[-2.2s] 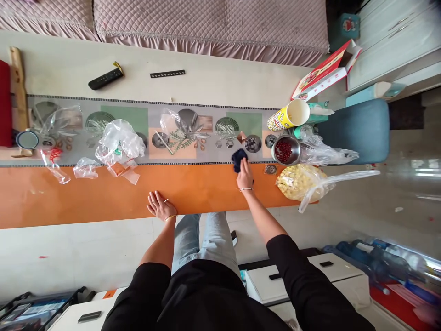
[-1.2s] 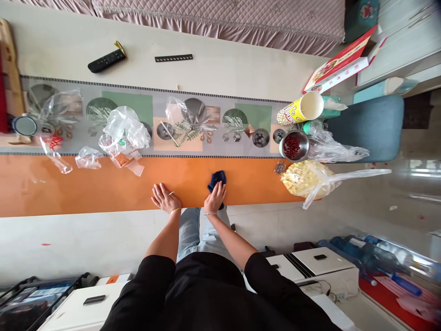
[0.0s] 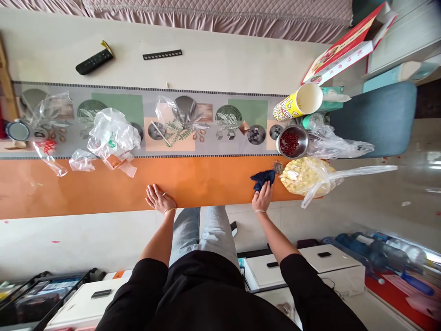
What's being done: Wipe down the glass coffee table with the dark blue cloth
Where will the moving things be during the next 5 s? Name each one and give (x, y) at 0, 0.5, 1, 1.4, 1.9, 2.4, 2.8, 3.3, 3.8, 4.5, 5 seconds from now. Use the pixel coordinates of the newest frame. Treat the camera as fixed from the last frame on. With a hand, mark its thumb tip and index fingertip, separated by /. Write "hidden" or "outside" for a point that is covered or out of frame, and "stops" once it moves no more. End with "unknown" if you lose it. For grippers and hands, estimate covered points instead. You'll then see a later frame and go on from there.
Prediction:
dark blue cloth: (263, 178) (209, 181) (159, 186) (166, 190) (219, 186) (166, 179) (218, 183) (187, 182) (199, 183) (222, 188) (167, 202)
left hand: (162, 194)/(154, 185) (161, 194)/(154, 185) (151, 197)/(148, 187) (131, 202)/(123, 192) stops
right hand: (257, 191)/(265, 181) (201, 197)/(205, 185) (161, 204)/(159, 192) (175, 205)/(170, 193) (221, 197)/(218, 184) (172, 190)/(164, 179) (220, 191)/(215, 181) (191, 191)/(183, 182) (199, 189)/(192, 181) (220, 198)/(217, 186) (161, 212)/(149, 206)

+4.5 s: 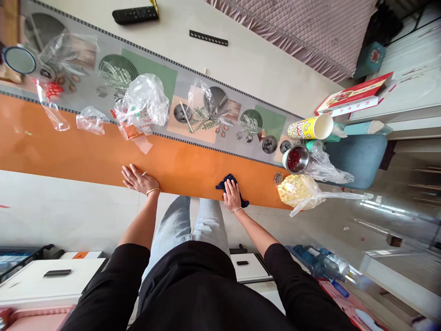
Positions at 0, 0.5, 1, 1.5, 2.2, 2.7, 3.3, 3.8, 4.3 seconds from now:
dark blue cloth: (229, 185) (175, 187) (208, 190) (184, 186) (189, 187) (210, 189) (164, 181) (198, 185) (242, 181)
left hand: (141, 175)/(131, 165) (139, 175)/(131, 166) (137, 177)/(131, 166) (140, 186)/(134, 176) (140, 188)/(135, 177) (140, 189)/(135, 177) (133, 190)/(127, 178) (130, 190)/(124, 179) (162, 177)/(165, 166)
right hand: (225, 194)/(224, 183) (166, 195)/(155, 187) (206, 196)/(199, 189) (185, 194)/(176, 187) (189, 194)/(178, 188) (202, 196)/(192, 190) (146, 191)/(133, 186) (192, 191)/(183, 183) (245, 169)/(251, 161)

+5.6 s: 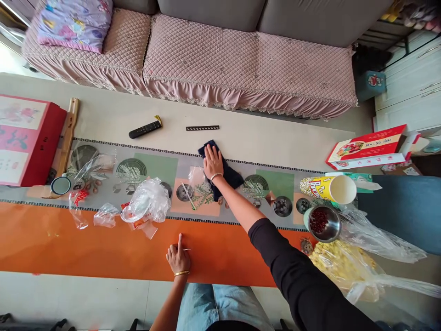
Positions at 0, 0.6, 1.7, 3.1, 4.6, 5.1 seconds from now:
dark blue cloth: (222, 170) (205, 190) (245, 217) (261, 262) (259, 236) (248, 231)
black perforated strip: (203, 128) (203, 128) hidden (278, 163) stops
left hand: (180, 249)/(181, 235) (193, 180)/(197, 171) unknown
right hand: (206, 159)/(205, 147) (197, 180)/(194, 168) (239, 216)/(245, 202) (256, 260)/(260, 245) (258, 229)/(264, 216) unknown

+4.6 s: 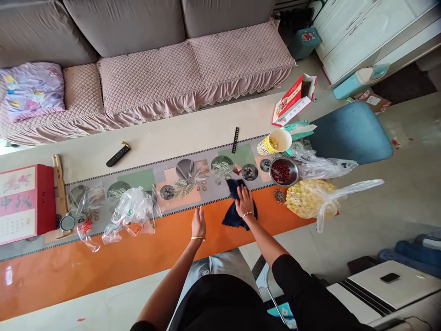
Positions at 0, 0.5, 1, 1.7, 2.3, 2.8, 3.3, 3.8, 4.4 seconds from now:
dark blue cloth: (238, 203) (227, 203) (215, 202) (207, 178) (153, 202) (134, 239) (176, 183) (222, 180) (175, 223)
crumpled white plastic bag with green print: (134, 207) (134, 207) (134, 207) (134, 207) (113, 219) (67, 250) (62, 251) stops
orange-red printed plastic wrapper: (136, 229) (136, 229) (136, 229) (136, 229) (127, 236) (102, 272) stops

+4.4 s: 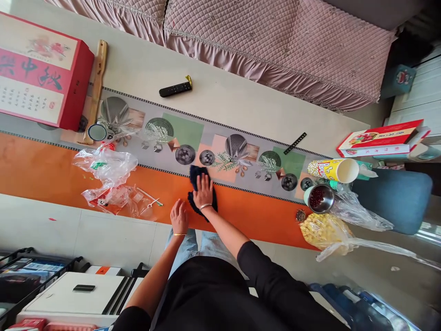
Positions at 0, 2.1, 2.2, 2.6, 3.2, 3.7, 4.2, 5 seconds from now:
dark blue cloth: (201, 189) hidden hidden (163, 197) (187, 201) (173, 199) (216, 179) (208, 180)
left hand: (185, 211)/(185, 201) (156, 214)/(161, 205) (150, 212)/(154, 203) (158, 214)/(160, 203) (161, 211)/(163, 201) (159, 206)/(159, 196) (166, 197)/(164, 186) (170, 186)/(169, 175)

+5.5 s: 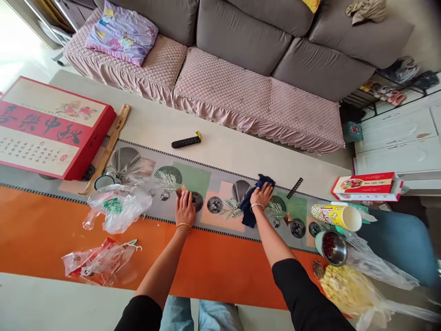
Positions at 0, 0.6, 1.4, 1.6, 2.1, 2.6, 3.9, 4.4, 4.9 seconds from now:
dark blue cloth: (256, 198) (195, 195) (267, 176) (258, 162) (200, 150) (194, 166) (232, 155) (223, 153) (222, 161)
black remote control: (185, 142) (190, 141) (212, 212) stops
small gold wrapper: (198, 135) (198, 135) (198, 135) (198, 135) (184, 136) (168, 147) stops
left hand: (192, 205)/(192, 192) (186, 144)/(190, 135) (206, 213)/(215, 203) (204, 213)/(212, 201) (208, 213)/(212, 206) (207, 214)/(211, 206) (207, 211)/(211, 206) stops
right hand: (259, 189)/(266, 183) (190, 195)/(192, 179) (269, 168)/(275, 161) (258, 152)/(263, 146) (193, 149)/(190, 137) (193, 165)/(189, 152) (236, 148)/(236, 138) (222, 146)/(222, 136) (221, 159)/(221, 148)

